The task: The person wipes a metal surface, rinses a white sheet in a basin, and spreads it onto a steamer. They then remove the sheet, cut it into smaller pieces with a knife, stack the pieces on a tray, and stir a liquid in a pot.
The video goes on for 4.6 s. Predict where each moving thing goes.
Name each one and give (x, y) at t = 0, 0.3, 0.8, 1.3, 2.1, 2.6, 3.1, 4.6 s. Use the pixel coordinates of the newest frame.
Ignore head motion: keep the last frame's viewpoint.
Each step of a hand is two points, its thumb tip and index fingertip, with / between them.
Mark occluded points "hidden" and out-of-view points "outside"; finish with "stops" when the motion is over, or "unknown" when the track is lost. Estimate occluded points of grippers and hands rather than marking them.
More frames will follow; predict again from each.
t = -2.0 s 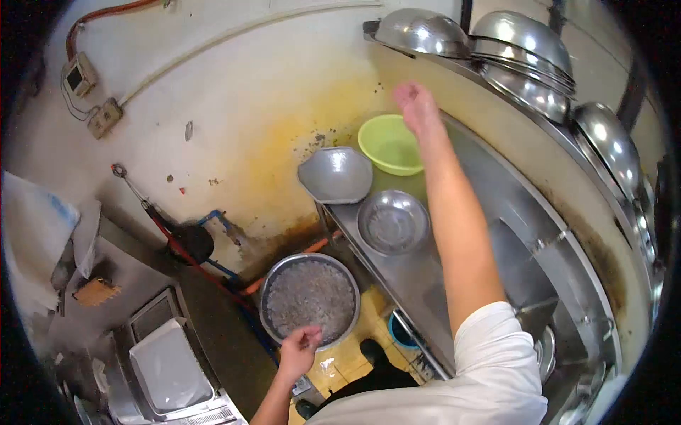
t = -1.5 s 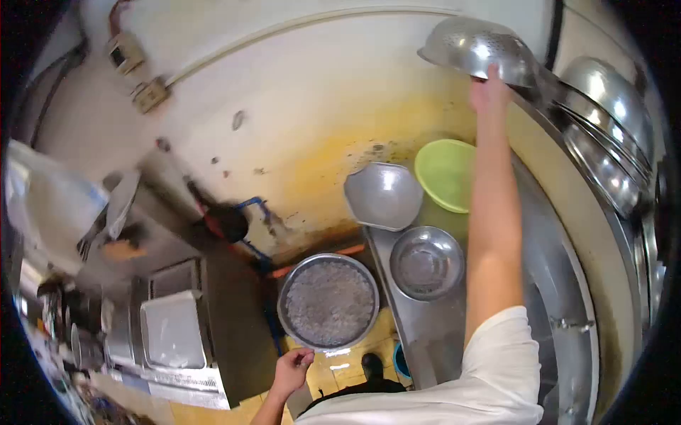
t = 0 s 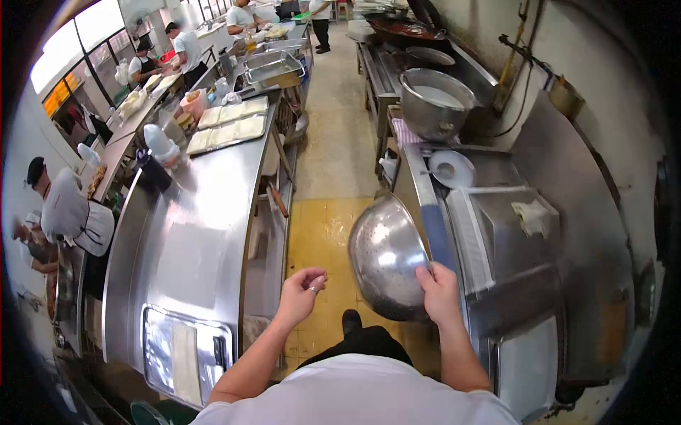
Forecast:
steel colander: (389, 257) (342, 112) (330, 44) (328, 18) (332, 3) (329, 1) outside outside
left hand: (323, 278)/(323, 273) (288, 195)/(288, 195) (317, 54)/(318, 54) (316, 26)/(316, 26) (327, 11)/(327, 12) (317, 8)/(318, 8) (326, 10)/(328, 12) (362, 1)/(363, 2)
right hand: (419, 268)/(416, 276) (364, 122)/(364, 131) (337, 44)/(338, 49) (329, 17)/(330, 20) (334, 2)/(335, 4) (331, 1)/(331, 2) outside (360, 2)/(363, 2)

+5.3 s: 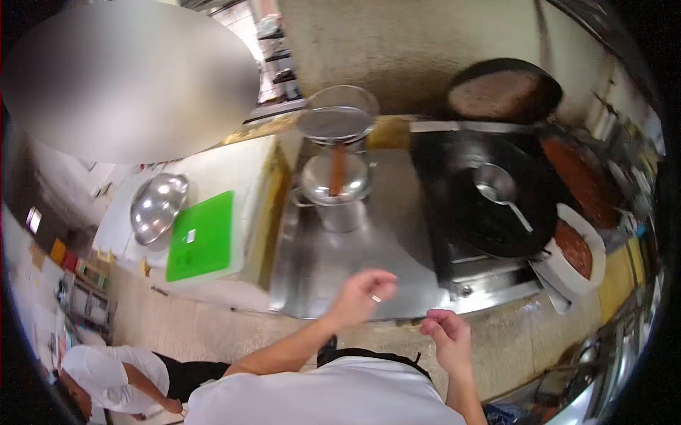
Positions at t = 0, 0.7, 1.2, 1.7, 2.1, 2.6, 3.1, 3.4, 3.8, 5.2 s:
left hand: (390, 288)/(392, 280) (593, 318)/(594, 316) (636, 273)/(636, 272) (634, 258)/(633, 258) (632, 244)/(632, 243) (651, 228)/(650, 228) (652, 231)/(651, 232) (654, 221)/(654, 222) unknown
right hand: (430, 322)/(429, 315) (600, 312)/(597, 310) (628, 288)/(625, 290) (643, 254)/(641, 254) (640, 242)/(638, 243) (651, 226)/(650, 228) (655, 226)/(654, 227) unknown

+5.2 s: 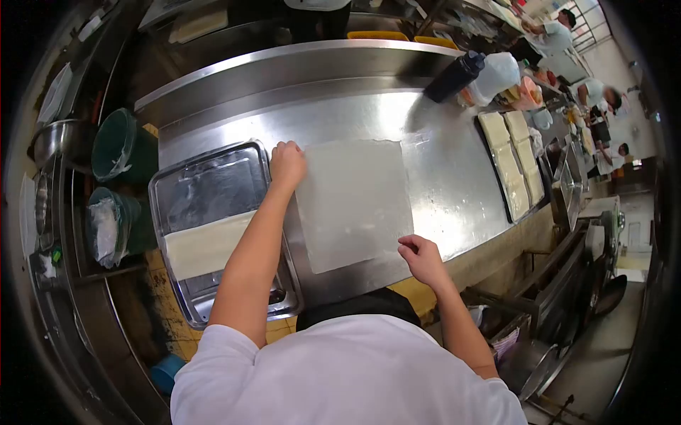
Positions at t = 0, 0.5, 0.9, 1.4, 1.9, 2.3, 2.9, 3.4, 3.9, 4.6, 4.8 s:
thin white rice noodle sheet: (354, 202) (354, 201) (356, 202) (353, 202) (360, 207) (360, 215) (357, 216) (357, 216) (357, 217) (359, 219) (362, 222)
left hand: (302, 152)/(294, 149) (308, 154)/(301, 155) (307, 154)/(302, 153) (305, 151)/(300, 152) (301, 170)/(299, 168) (305, 231)/(307, 226) (294, 215)/(292, 210) (309, 193)/(303, 190) (313, 198)/(307, 197) (312, 197)/(306, 196) (309, 206)/(304, 203)
right hand: (402, 248)/(401, 241) (392, 183)/(392, 179) (342, 153)/(337, 154) (396, 148)/(390, 146) (416, 155)/(413, 155) (417, 208)/(408, 197) (355, 209)/(368, 183) (359, 207)/(370, 182) (331, 190)/(322, 176) (412, 185)/(405, 185) (420, 190)/(416, 190)

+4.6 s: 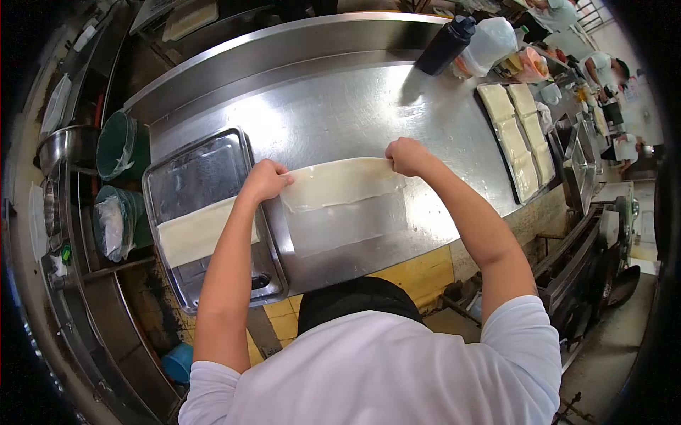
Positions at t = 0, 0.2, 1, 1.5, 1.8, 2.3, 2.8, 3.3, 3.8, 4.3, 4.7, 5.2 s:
thin white rice noodle sheet: (345, 200) (345, 203) (355, 239) (353, 242) (353, 242) (353, 240) (391, 253) (510, 278) (286, 279) (199, 241) (197, 234) (201, 233)
left hand: (290, 179)/(285, 178) (284, 188)/(280, 185) (302, 282)/(303, 274) (273, 251)/(268, 245) (286, 250)/(282, 238) (306, 244)/(299, 247) (352, 246)/(342, 249) (542, 270)/(526, 266) (208, 274)/(206, 277) (151, 244)/(154, 242) (148, 236)/(151, 236) (162, 242)/(155, 235)
right hand: (399, 161)/(393, 162) (407, 166)/(403, 166) (424, 250)/(416, 243) (310, 236)/(310, 224) (303, 240)/(302, 233) (375, 255)/(377, 242) (434, 278)/(437, 268) (456, 240)/(444, 226) (351, 272)/(342, 260) (230, 228)/(230, 216) (224, 219)/(224, 209) (233, 219)/(237, 208)

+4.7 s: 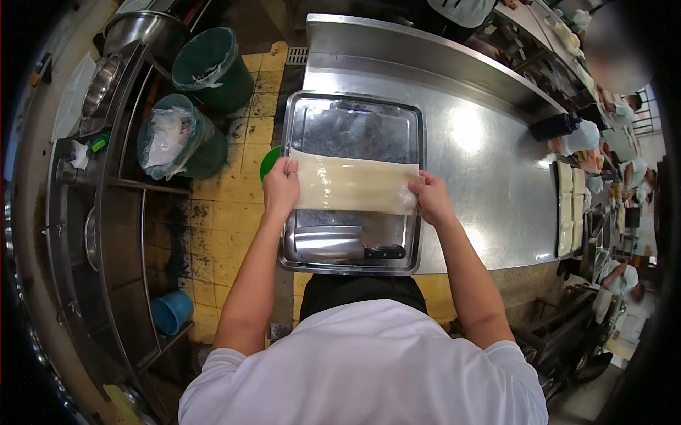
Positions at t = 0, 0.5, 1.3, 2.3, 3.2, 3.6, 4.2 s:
black-handled cleaver: (342, 244) (342, 244) (341, 243) (354, 188) stops
left hand: (294, 161)/(292, 163) (303, 175)/(290, 164) (264, 223)/(243, 212) (271, 210)/(269, 213) (266, 174)/(266, 180) (325, 154)/(323, 145) (363, 159)/(363, 148)
right hand: (409, 182)/(405, 173) (413, 186)/(411, 178) (371, 261)/(374, 250) (358, 214)/(346, 231) stops

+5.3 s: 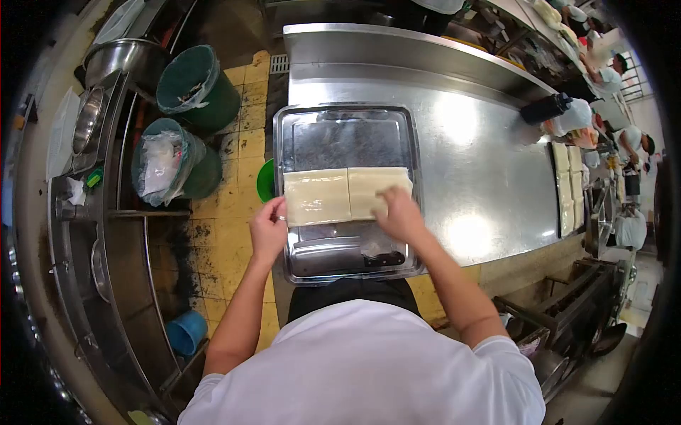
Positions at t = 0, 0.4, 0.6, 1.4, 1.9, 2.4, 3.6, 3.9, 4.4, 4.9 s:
folded rice noodle piece: (379, 192) (380, 193) (382, 192) (388, 229) (403, 273) (408, 282) (499, 307) (535, 320) (567, 300) (593, 268)
folded rice noodle piece: (317, 197) (317, 197) (317, 197) (320, 197) (319, 199) (321, 203) (437, 236) (513, 253) (568, 226) (587, 189)
left hand: (285, 205)/(283, 200) (325, 224)/(323, 217) (322, 225)/(320, 218) (317, 179)/(310, 166) (324, 193)/(311, 177) (336, 202)/(325, 196) (454, 238)/(451, 231) (528, 257)/(524, 251) (578, 230)/(576, 228) (595, 191)/(593, 190)
right hand: (375, 211)/(380, 196) (377, 185)/(377, 176) (377, 190)/(376, 181) (396, 227)/(387, 219) (410, 276)/(404, 261) (412, 284)/(407, 269) (502, 310)/(498, 294) (537, 323)/(534, 310) (568, 305)/(565, 298) (595, 273)/(591, 268)

